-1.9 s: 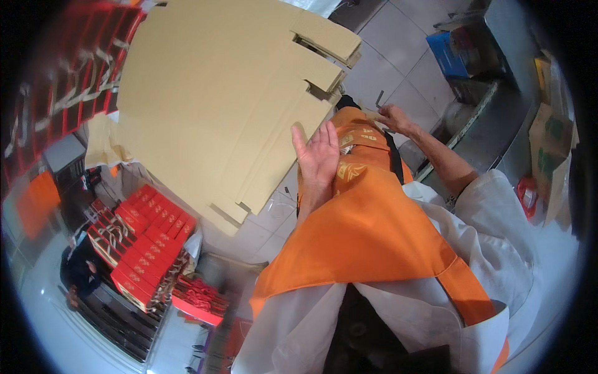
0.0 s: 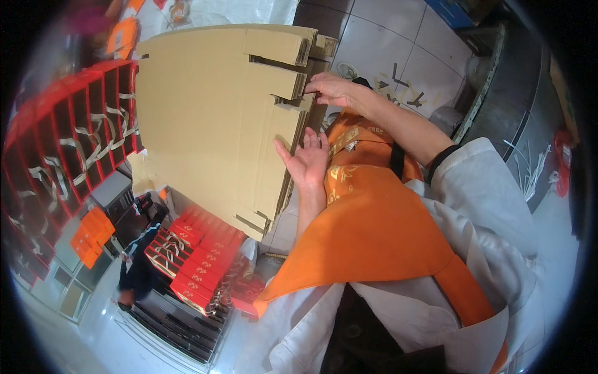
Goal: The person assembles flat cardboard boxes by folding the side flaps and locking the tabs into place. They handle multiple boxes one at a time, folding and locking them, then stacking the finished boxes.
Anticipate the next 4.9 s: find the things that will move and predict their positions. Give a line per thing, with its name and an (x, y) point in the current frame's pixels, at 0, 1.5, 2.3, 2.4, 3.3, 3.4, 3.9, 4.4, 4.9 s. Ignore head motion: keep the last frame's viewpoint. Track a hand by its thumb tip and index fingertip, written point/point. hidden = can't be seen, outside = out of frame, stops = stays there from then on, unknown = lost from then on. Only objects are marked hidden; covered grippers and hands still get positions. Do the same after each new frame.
left hand: (274, 141)/(295, 129) (272, 142)/(295, 129) (278, 144)/(302, 130) (278, 146)/(310, 132) (272, 150)/(301, 133) (269, 153)/(299, 135) (264, 157)/(297, 138) stops
right hand: (303, 88)/(301, 88) (320, 105)/(319, 101) (304, 101)/(299, 90) (304, 102)/(299, 90) (307, 83)/(298, 81) (308, 85)/(301, 83) (308, 78)/(313, 88) (331, 92)/(333, 86) (321, 91)/(333, 82)

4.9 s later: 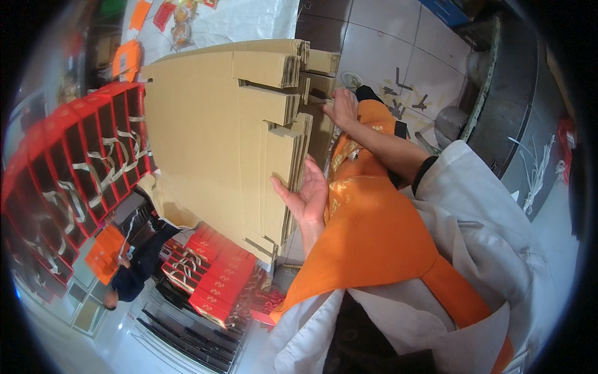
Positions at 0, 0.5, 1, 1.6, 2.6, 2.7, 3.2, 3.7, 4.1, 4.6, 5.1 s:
left hand: (271, 178)/(303, 158) (272, 177)/(302, 157) (272, 176)/(304, 158) (273, 176)/(304, 158) (274, 175)/(304, 155) (274, 175)/(304, 156) (273, 177)/(302, 158) (271, 178)/(297, 158) (271, 178)/(300, 159) (281, 167)/(307, 151) (280, 169)/(307, 153)
right hand: (325, 106)/(336, 96) (319, 104)/(311, 93) (360, 107)/(356, 99) (324, 97)/(334, 89) (328, 117)/(329, 117) (326, 116)/(326, 117) (305, 106)/(303, 108) (340, 95)/(338, 95) (331, 99)/(336, 95) (331, 113)/(331, 106) (313, 122)/(309, 120)

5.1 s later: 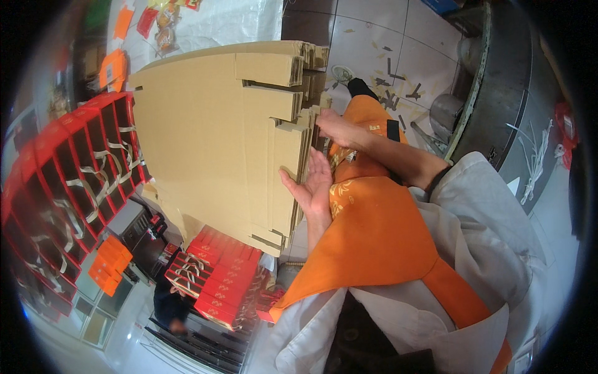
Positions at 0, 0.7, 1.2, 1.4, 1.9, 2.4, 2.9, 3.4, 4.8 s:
left hand: (279, 171)/(305, 152) (276, 185)/(300, 164) (276, 181)/(300, 162) (277, 181)/(301, 162) (277, 181)/(298, 165) (278, 180)/(301, 162) (277, 178)/(302, 161) (278, 179)/(300, 160) (301, 171)/(298, 162)
right hand: (310, 120)/(304, 118) (328, 92)/(332, 88) (318, 96)/(321, 96) (328, 93)/(323, 95) (327, 104)/(322, 103) (329, 117)/(325, 118) (323, 120)/(325, 122) (306, 128)/(301, 131) (314, 107)/(316, 114)

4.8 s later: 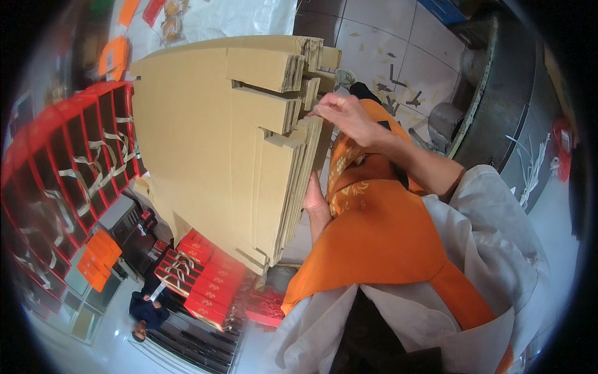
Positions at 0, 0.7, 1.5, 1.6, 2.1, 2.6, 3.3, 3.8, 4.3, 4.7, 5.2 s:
stack of flat brown cardboard box blanks: (213, 142) (209, 146) (211, 145) (212, 144) (214, 145) (218, 145) (216, 146) (215, 147) (218, 145) (229, 139) (229, 139)
left hand: (300, 173)/(297, 163) (286, 184)/(284, 173) (284, 180)/(284, 168) (283, 179)/(283, 166) (298, 178)/(318, 175) (297, 184)/(297, 174) (299, 184)/(300, 175) (298, 182)/(298, 174) (298, 181)/(299, 172) (328, 159)/(333, 152) (290, 203)/(295, 193)
right hand: (321, 108)/(321, 115) (363, 118)/(358, 114) (321, 121)/(324, 127) (318, 118)/(320, 123) (311, 129)/(308, 133) (332, 101)/(329, 96) (327, 100)/(331, 93) (332, 102)/(331, 94) (344, 97)/(342, 95) (322, 114)/(322, 105) (324, 105)/(329, 99)

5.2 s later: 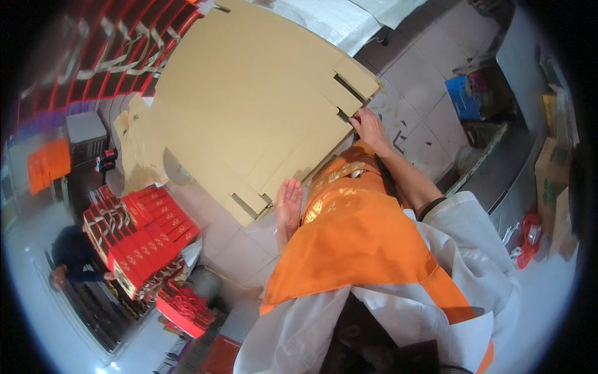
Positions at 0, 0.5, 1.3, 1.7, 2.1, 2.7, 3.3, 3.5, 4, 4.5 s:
stack of flat brown cardboard box blanks: (257, 108) (257, 108) (248, 99) (252, 111) (255, 132) (266, 136) (255, 120) (252, 132) (248, 151) (271, 114)
left hand: (282, 185)/(288, 180) (260, 199)/(264, 193) (225, 200)/(238, 191) (215, 202)/(227, 195) (184, 191)/(186, 187) (287, 239)/(294, 232) (250, 241)/(259, 233) (236, 240)/(246, 231) (182, 220)/(194, 209) (147, 128)/(149, 121)
right hand: (353, 119)/(358, 117) (393, 136)/(398, 137) (345, 60)/(345, 66) (383, 97)/(381, 100) (351, 155)/(348, 155) (357, 187)/(357, 182) (353, 51)/(358, 56) (378, 68)/(380, 72) (407, 138)/(405, 139) (353, 177)/(349, 179)

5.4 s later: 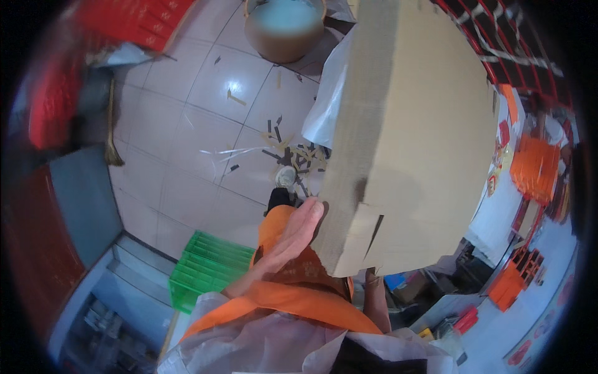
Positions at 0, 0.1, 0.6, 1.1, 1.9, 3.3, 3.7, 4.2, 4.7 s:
stack of flat brown cardboard box blanks: (416, 140) (419, 139) (400, 145) (424, 166) (438, 155) (413, 166) (413, 166) (413, 166) (411, 181)
white plastic packing strap: hidden hidden hidden (451, 231) (343, 264) hidden hidden hidden hidden
left hand: (310, 202)/(324, 206) (303, 202)/(324, 209) (329, 243)/(327, 224) (347, 212)/(358, 208) (365, 231)/(376, 219) (310, 214)/(305, 208) (317, 216)/(315, 211) (311, 206)/(299, 193) (297, 194)/(296, 197)
right hand: (391, 234)/(379, 224) (392, 235)/(380, 225) (371, 226)/(363, 214) (409, 237)/(407, 224) (342, 286)/(341, 283) (390, 244)/(386, 241) (397, 241)/(394, 241) (401, 253)/(399, 249) (315, 233)/(309, 225)

